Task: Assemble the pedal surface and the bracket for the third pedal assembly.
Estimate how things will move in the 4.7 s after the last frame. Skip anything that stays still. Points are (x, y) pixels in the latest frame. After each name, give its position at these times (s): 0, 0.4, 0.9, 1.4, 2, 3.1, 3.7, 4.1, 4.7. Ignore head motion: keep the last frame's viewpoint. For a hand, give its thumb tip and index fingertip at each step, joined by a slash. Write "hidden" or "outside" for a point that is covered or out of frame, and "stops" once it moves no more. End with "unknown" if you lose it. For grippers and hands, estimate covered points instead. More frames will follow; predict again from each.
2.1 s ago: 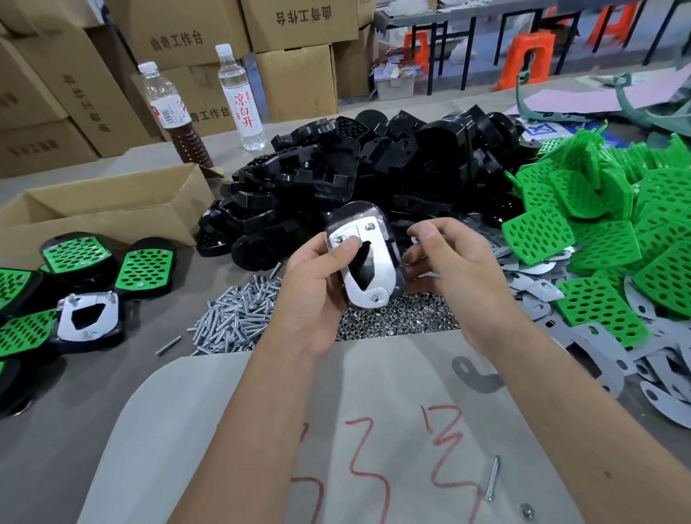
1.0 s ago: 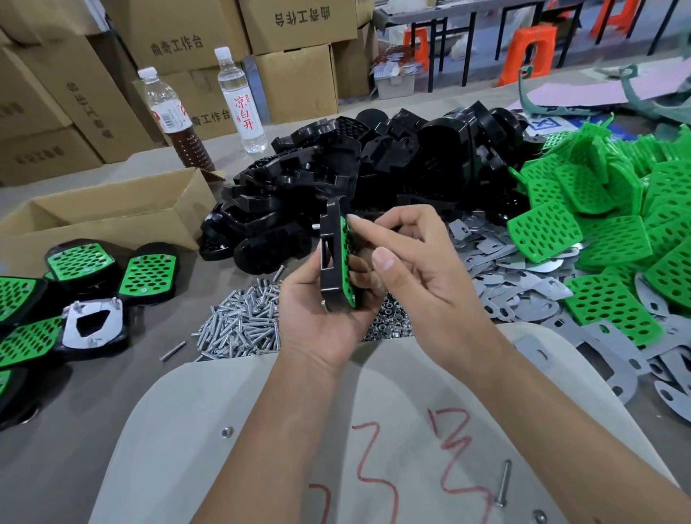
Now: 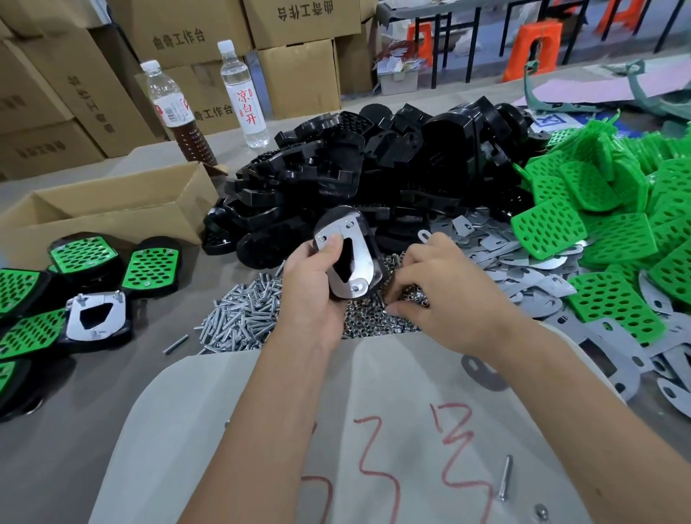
black pedal assembly with green tread and metal bracket: (350, 254) (348, 253) (339, 252) (350, 254) (367, 256) (384, 259) (382, 263) stops
small steel nut: hidden hidden (406, 241) (421, 226) (401, 232) (400, 239) stops
left hand: (339, 244)/(348, 239) (340, 242)/(343, 243) (332, 242)/(334, 238) (344, 241)/(343, 241) (363, 241)/(357, 243) (386, 243)/(377, 244) (380, 246)/(379, 244) (388, 248)/(384, 245) (378, 247)/(376, 245)
right hand: (381, 306)/(386, 302) (385, 301)/(386, 305) (409, 244)/(402, 249) (423, 229)/(406, 220) (407, 236)/(404, 231) (412, 235)/(406, 239) (402, 245)/(405, 244) (398, 247)/(398, 234) (398, 247)/(402, 241)

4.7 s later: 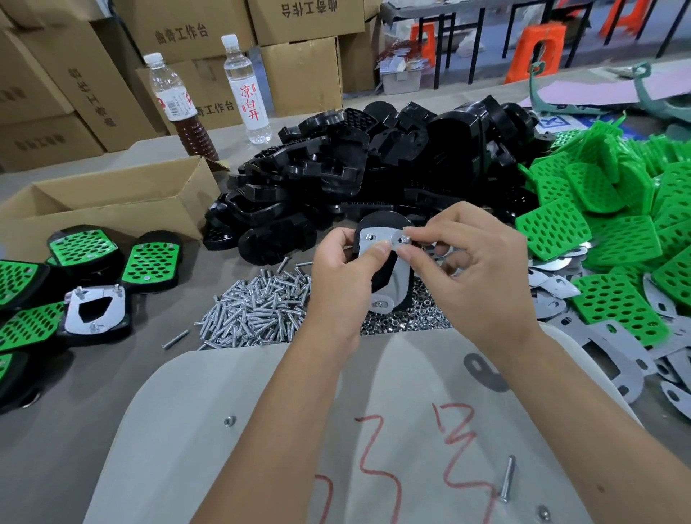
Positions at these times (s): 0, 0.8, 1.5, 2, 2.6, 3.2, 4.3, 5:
black pedal assembly with green tread and metal bracket: (384, 261) (380, 262) (387, 265) (389, 264) (345, 252) (387, 262) (401, 265) (412, 267)
small steel nut: (403, 240) (400, 242) (397, 244) (403, 237) (359, 229) (404, 240) hidden hidden
left hand: (382, 244)/(381, 242) (377, 245)/(376, 247) (389, 243)/(381, 242) (395, 241)/(384, 241) (345, 232)/(335, 237) (393, 249)/(382, 241) (397, 261)/(390, 254) (405, 272)/(392, 247)
right hand: (403, 245)/(407, 239) (464, 201)/(462, 264) (406, 250)/(401, 243) (411, 238)/(415, 244) (382, 322)/(392, 318) (416, 238)/(411, 233) (407, 247)/(409, 235) (397, 248)/(402, 238)

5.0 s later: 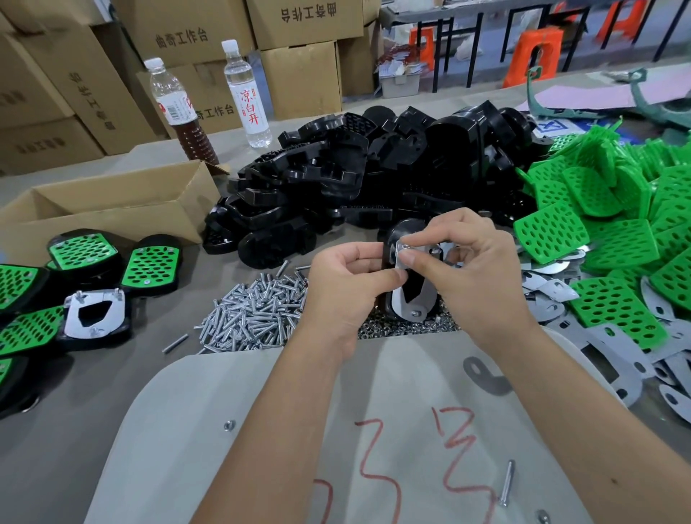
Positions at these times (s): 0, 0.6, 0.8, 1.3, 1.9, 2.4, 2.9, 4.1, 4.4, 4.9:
black pedal assembly with green tread and metal bracket: (411, 270) (413, 269) (413, 269) (412, 268) (411, 266) (399, 263) (393, 246) (396, 239) stops
small steel nut: (401, 246) (401, 246) (400, 247) (405, 245) (398, 243) (383, 240) (397, 235) (409, 232) stops
left hand: (405, 276)/(391, 251) (404, 274)/(399, 254) (402, 275)/(398, 254) (405, 273)/(399, 255) (399, 273)/(398, 256) (386, 270)/(388, 252) (395, 253)/(384, 234) (397, 249)/(387, 230) (396, 255)/(393, 234) (400, 249)/(393, 236)
right hand: (397, 252)/(401, 242) (402, 254)/(404, 246) (400, 254)/(400, 242) (403, 253)/(412, 256) (424, 232)/(401, 236) (421, 230)/(399, 243) (404, 245)/(409, 239) (418, 240)/(416, 238) (423, 238)/(416, 234) (418, 235)/(417, 243)

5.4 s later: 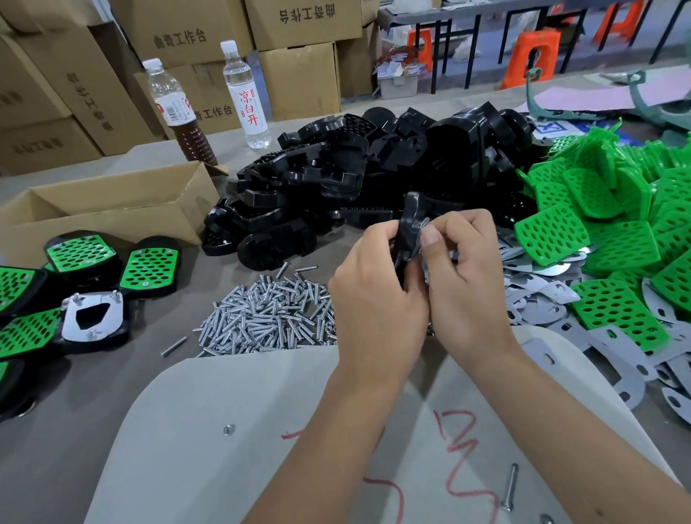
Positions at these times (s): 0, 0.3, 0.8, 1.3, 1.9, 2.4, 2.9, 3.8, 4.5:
black pedal assembly with green tread and metal bracket: (408, 238) (414, 226) (350, 237) (359, 243) (366, 238) (380, 233) (382, 232) (377, 239) (375, 217)
small steel nut: hidden hidden (344, 208) (352, 215) (362, 209) (381, 204) (386, 204) (377, 211) (351, 188)
small steel nut: (372, 230) (352, 229) (322, 228) (331, 234) (338, 230) (356, 218) (359, 219) (353, 231) (345, 223)
small steel nut: hidden hidden hidden hidden (413, 239) (404, 249) (402, 258) (399, 266) hidden
left hand: (412, 243)/(402, 231) (401, 247)/(394, 224) (340, 246)/(332, 243) (343, 246)/(343, 244) (371, 245)/(362, 234) (385, 243)/(365, 224) (395, 254)/(367, 225) (391, 259)/(366, 242) (387, 233)/(397, 228)
right hand: (427, 230)/(418, 251) (421, 233)/(409, 252) (388, 310)/(392, 298) (418, 255)/(420, 268) (410, 249)/(411, 236) (405, 257)/(406, 241) (398, 266)/(399, 253) (396, 273)/(395, 263) (450, 253)/(448, 241)

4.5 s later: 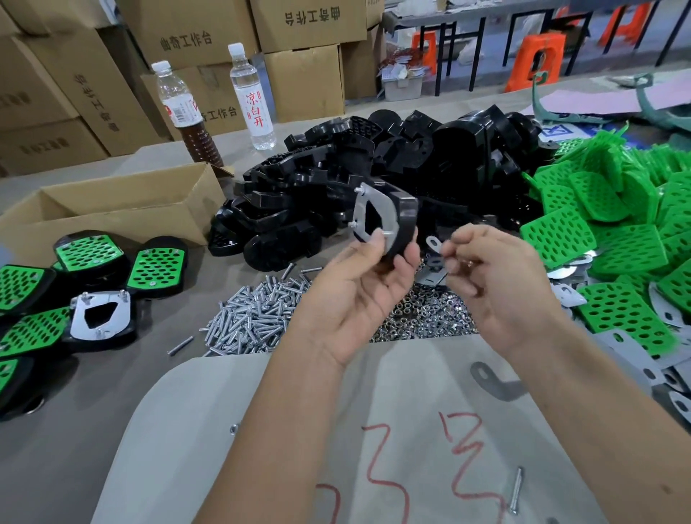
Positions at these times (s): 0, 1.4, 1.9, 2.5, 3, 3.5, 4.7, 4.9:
black pedal assembly with green tread and metal bracket: (383, 219) hidden (368, 219) (380, 234) (376, 236) (375, 238) stops
small steel nut: (360, 190) hidden hidden (381, 205) (375, 207) (375, 209) (368, 214) (365, 216)
small steel nut: hidden hidden (419, 254) (405, 257) stops
right hand: (457, 256)/(456, 244) (422, 283)/(407, 268) (423, 256)/(421, 256) (405, 265)/(404, 251) (403, 265)/(404, 256) (404, 263)/(398, 253) (409, 265)/(412, 255) (415, 252)/(426, 276)

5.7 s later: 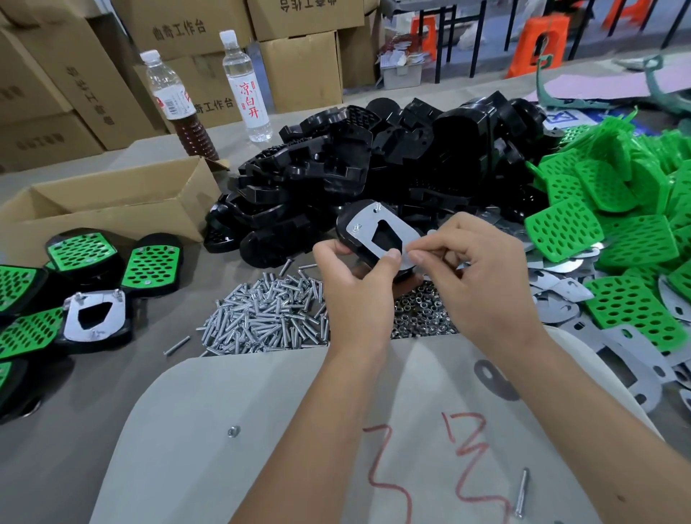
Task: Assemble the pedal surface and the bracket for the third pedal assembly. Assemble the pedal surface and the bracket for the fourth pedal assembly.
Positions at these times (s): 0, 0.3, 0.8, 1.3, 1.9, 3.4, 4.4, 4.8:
black pedal assembly with green tread and metal bracket: (379, 238) (381, 235) (382, 234) (401, 224) (332, 231) (114, 279) stops
small steel nut: (377, 208) (378, 206) (384, 206) (408, 197) hidden hidden hidden hidden
small steel nut: (356, 228) (357, 225) (369, 221) (393, 217) hidden hidden hidden hidden
left hand: (395, 255)/(364, 245) (397, 254)/(365, 248) (400, 253)/(369, 243) (415, 251)/(383, 239) (349, 228)/(326, 241) (399, 232)/(383, 212) (415, 155)/(418, 162) (393, 170)/(407, 180)
right hand: (416, 253)/(408, 253) (414, 242)/(427, 255) (415, 235)/(432, 254) (436, 229)/(449, 258) (367, 272)/(361, 253) (442, 217)/(450, 197) (427, 197)/(448, 166) (418, 206)/(436, 151)

